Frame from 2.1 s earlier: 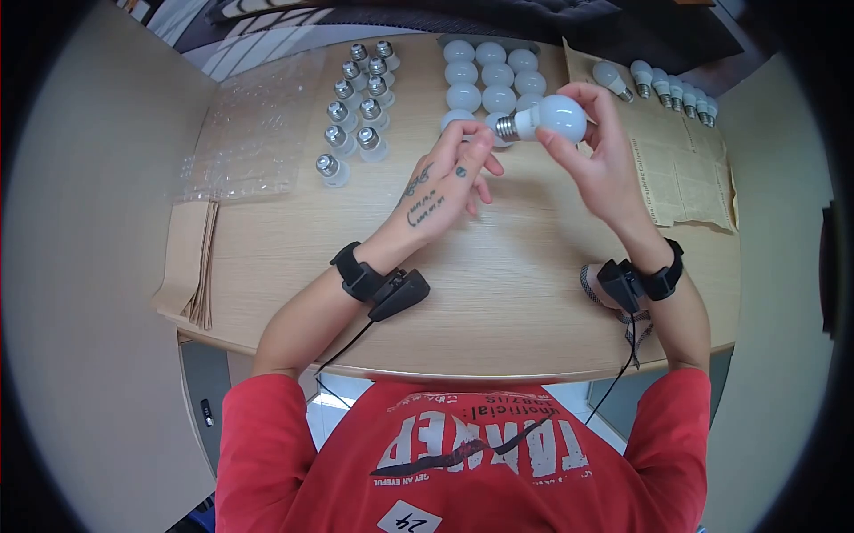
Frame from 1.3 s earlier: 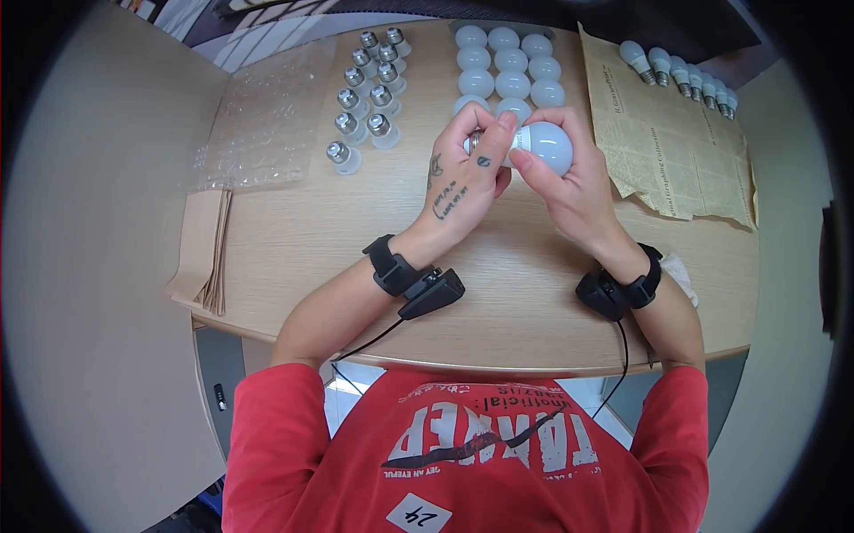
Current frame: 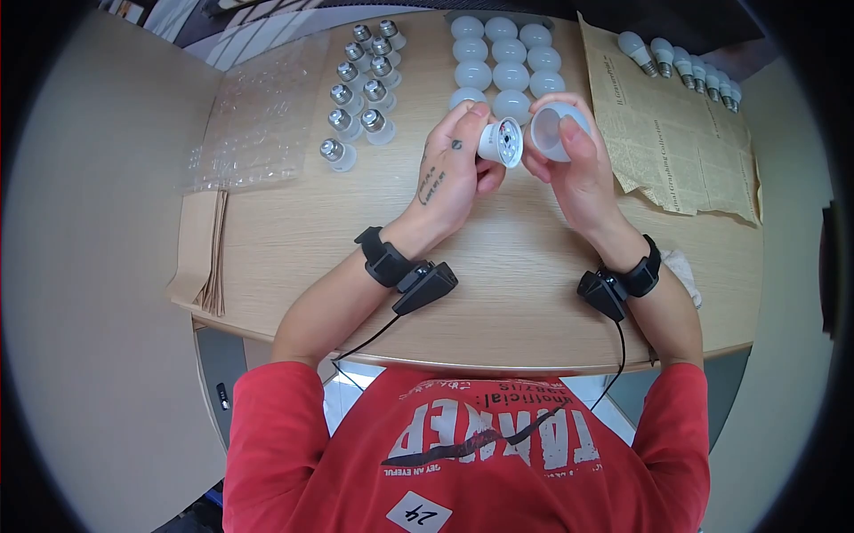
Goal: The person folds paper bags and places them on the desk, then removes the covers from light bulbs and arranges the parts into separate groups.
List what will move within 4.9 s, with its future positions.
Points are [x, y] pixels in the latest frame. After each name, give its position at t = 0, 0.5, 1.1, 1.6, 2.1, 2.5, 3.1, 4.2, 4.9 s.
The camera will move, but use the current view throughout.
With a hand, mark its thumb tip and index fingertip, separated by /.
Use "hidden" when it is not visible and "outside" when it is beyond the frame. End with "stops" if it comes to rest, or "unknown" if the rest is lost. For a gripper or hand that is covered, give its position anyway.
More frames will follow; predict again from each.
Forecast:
white dome bulb cover: [558, 131] [573, 112] [551, 114] [553, 110] [552, 118] [551, 116] stops
white bulb base with metal screw: [499, 141] [393, 169] [374, 165] [371, 161] stops
white bulb base with metal screw: [646, 63] [646, 63] [646, 63] [646, 63] [646, 63] [646, 63] [646, 63] hidden [601, 55]
left hand: [481, 104]/[494, 131] [405, 163]/[387, 154] [388, 169]/[367, 146] [387, 167]/[365, 136] [386, 167]/[361, 135] [385, 163]/[361, 133] [399, 167]/[366, 130] [528, 196]/[511, 172] [534, 183]/[516, 165]
right hand: [558, 116]/[532, 113] [561, 118]/[576, 89] [551, 133]/[557, 94] [559, 127]/[556, 91] [564, 133]/[553, 98] [563, 133]/[556, 101] [559, 131]/[559, 98] [622, 56]/[626, 25] [605, 54]/[622, 21]

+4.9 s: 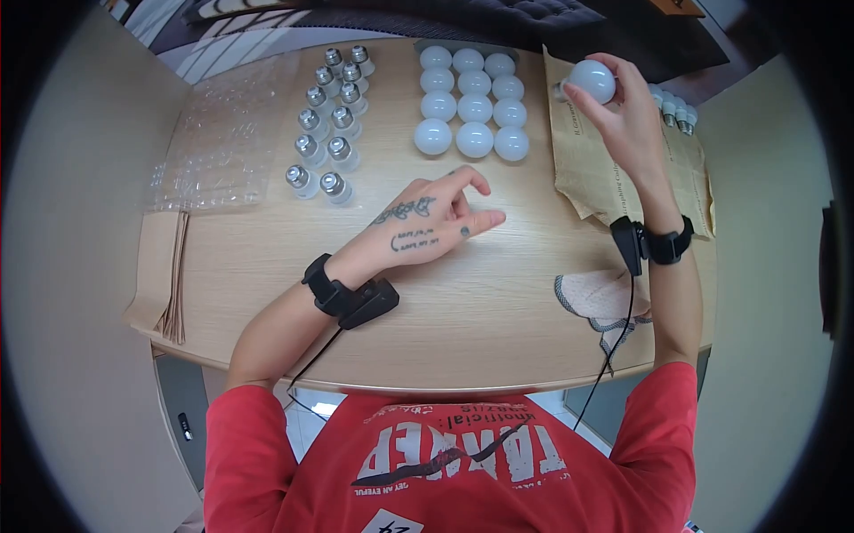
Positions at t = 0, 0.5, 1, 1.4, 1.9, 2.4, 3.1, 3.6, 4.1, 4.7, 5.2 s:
white dome bulb cover: [592, 81] [516, 154] [518, 176] [517, 181] [529, 173] [527, 155] [541, 160] [531, 178] [519, 180] [514, 175] [516, 173]
white bulb base with metal screw: [566, 91] [479, 154] [487, 170] [485, 179] [474, 185] [470, 192] [437, 190] [431, 187] [431, 186] [405, 66] [400, 66]
left hand: [497, 214]/[479, 196] [463, 123]/[485, 145] [483, 140]/[472, 169] [476, 147]/[467, 175] [455, 144]/[468, 171] [471, 162]/[468, 182] [442, 192]/[427, 176] [435, 194]/[421, 175] [435, 197]/[418, 174] [395, 63]/[405, 48] [388, 62]/[392, 49]
right hand: [570, 91]/[590, 59] [486, 179]/[507, 121] [483, 184]/[495, 153] [488, 183]/[489, 164] [530, 153]/[501, 155] [536, 135]/[506, 135] [541, 174]/[548, 137] [540, 191]/[540, 157] [528, 196]/[525, 158] [526, 191]/[524, 161] [524, 191]/[530, 163]

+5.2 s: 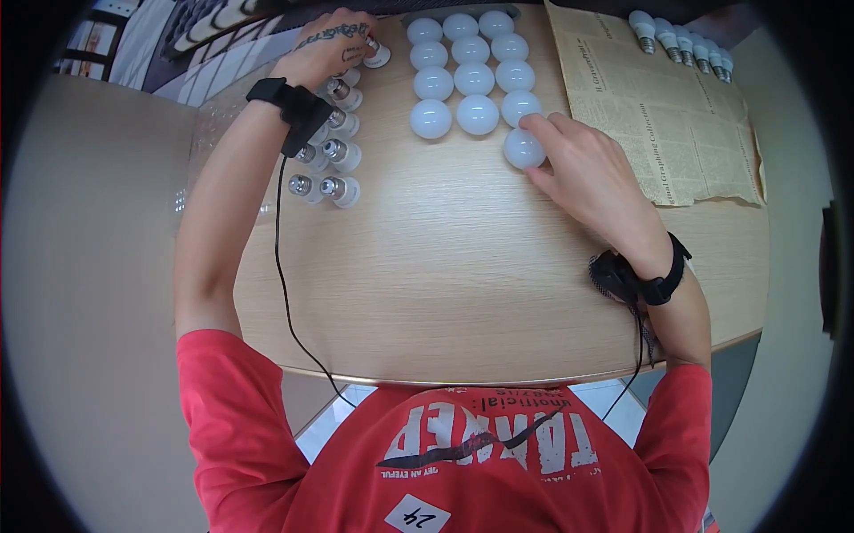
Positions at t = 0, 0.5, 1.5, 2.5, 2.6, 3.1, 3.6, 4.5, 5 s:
white bulb base with metal screw: [339, 191] [339, 191] [339, 191] [339, 191] [339, 191] [370, 165] [377, 101] [371, 95] [371, 95]
white bulb base with metal screw: [342, 153] [342, 153] [348, 154] [372, 72] stops
white bulb base with metal screw: [306, 188] [306, 188] [306, 188] [306, 188] [306, 188] [306, 188] [306, 188] [320, 192] [342, 155]
left hand: [369, 48]/[371, 33] [364, 45]/[365, 22] [344, 153]/[337, 136] [368, 65]/[361, 48] [362, 101]/[347, 76] [364, 167]/[363, 146] [373, 95]/[373, 78] [316, 199]/[310, 178] [335, 160]/[330, 139]
right hand: [536, 168]/[538, 134] [536, 167]/[535, 129] [521, 184]/[518, 145] [520, 188]/[517, 148] [521, 189]/[518, 148] [516, 189]/[517, 153] [516, 190]/[518, 156] [513, 197]/[512, 162] [514, 197]/[517, 164]

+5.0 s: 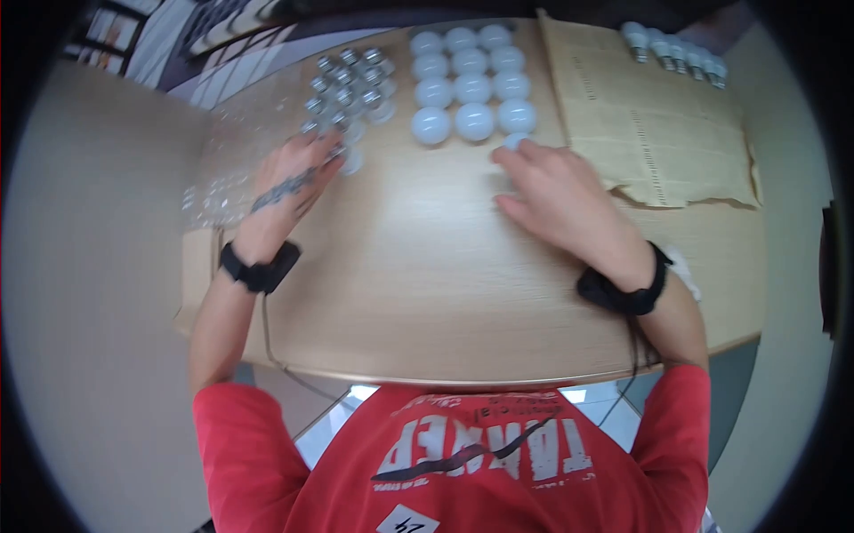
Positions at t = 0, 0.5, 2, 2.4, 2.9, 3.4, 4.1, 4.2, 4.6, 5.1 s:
white dome bulb cover: [634, 33] [634, 33] [612, 31] [490, 141] [483, 161] [488, 160] [489, 162] [490, 162] [492, 165] [496, 125]
white bulb base with metal screw: [640, 52] [640, 52] [586, 53] [454, 148] [444, 168] [448, 169] [450, 173] [451, 173] [454, 177] [409, 150]
left hand: [340, 161]/[336, 141] [421, 214]/[408, 194] [456, 202]/[447, 185] [424, 135]/[461, 144] [414, 134]/[424, 168] [422, 138]/[427, 168] [426, 143]/[432, 170] [426, 143]/[433, 170] [428, 147]/[435, 175] [388, 114]/[404, 135]
right hand: [507, 196]/[509, 164] [571, 88]/[577, 63] [587, 51]/[601, 9] [446, 178]/[481, 101] [433, 188]/[452, 140] [445, 185]/[457, 142] [453, 182]/[459, 146] [455, 182]/[460, 146] [460, 184]/[461, 149] [465, 133]/[469, 113]

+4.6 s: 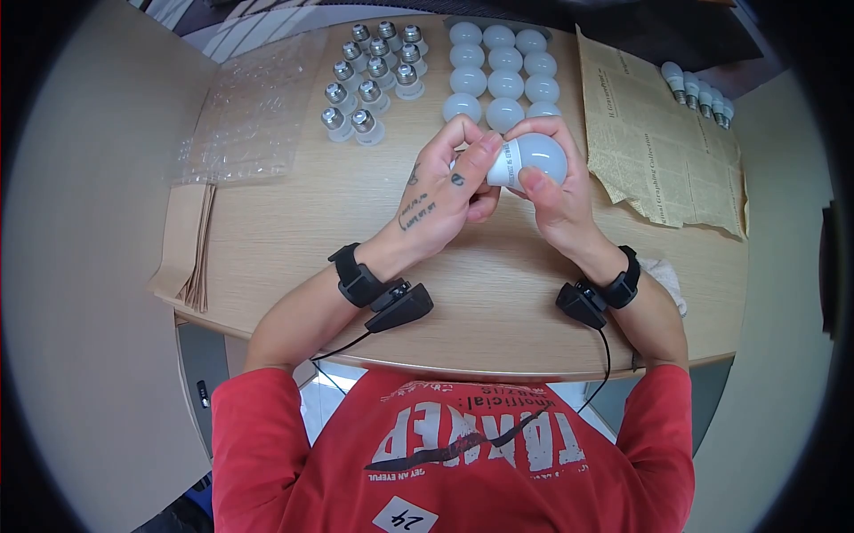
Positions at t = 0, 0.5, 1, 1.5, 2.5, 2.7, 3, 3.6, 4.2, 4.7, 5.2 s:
white dome bulb cover: [542, 160] [546, 123] [508, 161] [501, 165] [498, 155] [504, 162] [510, 168] [520, 149] [512, 147] stops
white bulb base with metal screw: [502, 164] [458, 129] [406, 103] stops
white bulb base with metal screw: [678, 93] [678, 93] [678, 93] [678, 93] [678, 93] [678, 93] [678, 93] [678, 93] hidden hidden [658, 80]
left hand: [489, 129]/[484, 158] [448, 90]/[454, 113] [407, 103]/[401, 80] [404, 99]/[397, 78] [495, 173]/[499, 132] [503, 182]/[504, 143] [511, 186]/[515, 145] [520, 169]/[518, 131] [491, 210]/[473, 191] [485, 210]/[469, 197] [468, 156]/[435, 103]
right hand: [515, 171]/[513, 139] [525, 124]/[520, 107] [511, 180]/[515, 134] [512, 181]/[509, 146] [555, 166]/[558, 133] [554, 167]/[558, 136] [558, 168]/[562, 141] [565, 166]/[569, 140] [673, 75]/[682, 64] [662, 72]/[681, 64] [654, 59]/[670, 36]

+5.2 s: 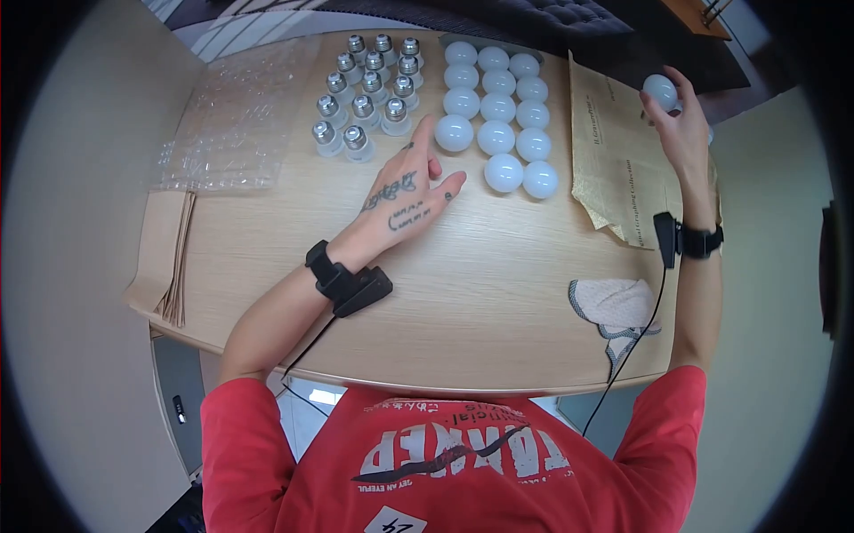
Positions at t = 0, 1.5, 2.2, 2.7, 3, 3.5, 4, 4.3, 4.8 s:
white dome bulb cover: [659, 92] [561, 194] [564, 184] [548, 168] [534, 167] [489, 179] [460, 181] [457, 181] [482, 173]
white bulb base with metal screw: [647, 113] [512, 189] [483, 186] [418, 154] [404, 151] stops
left hand: [460, 180]/[429, 124] [501, 151]/[501, 179] [466, 145]/[475, 178] [422, 161]/[412, 139] [405, 156]/[400, 132] [395, 156]/[389, 131] [396, 152]/[388, 132] [394, 152]/[386, 132] [406, 149]/[397, 129]
right hand: [646, 93]/[663, 70] [518, 201]/[527, 158] [548, 173]/[527, 157] [505, 183]/[522, 129] [495, 188]/[530, 129] [480, 196]/[489, 155] [467, 194]/[472, 156] [463, 200]/[460, 174] [474, 195]/[469, 167]

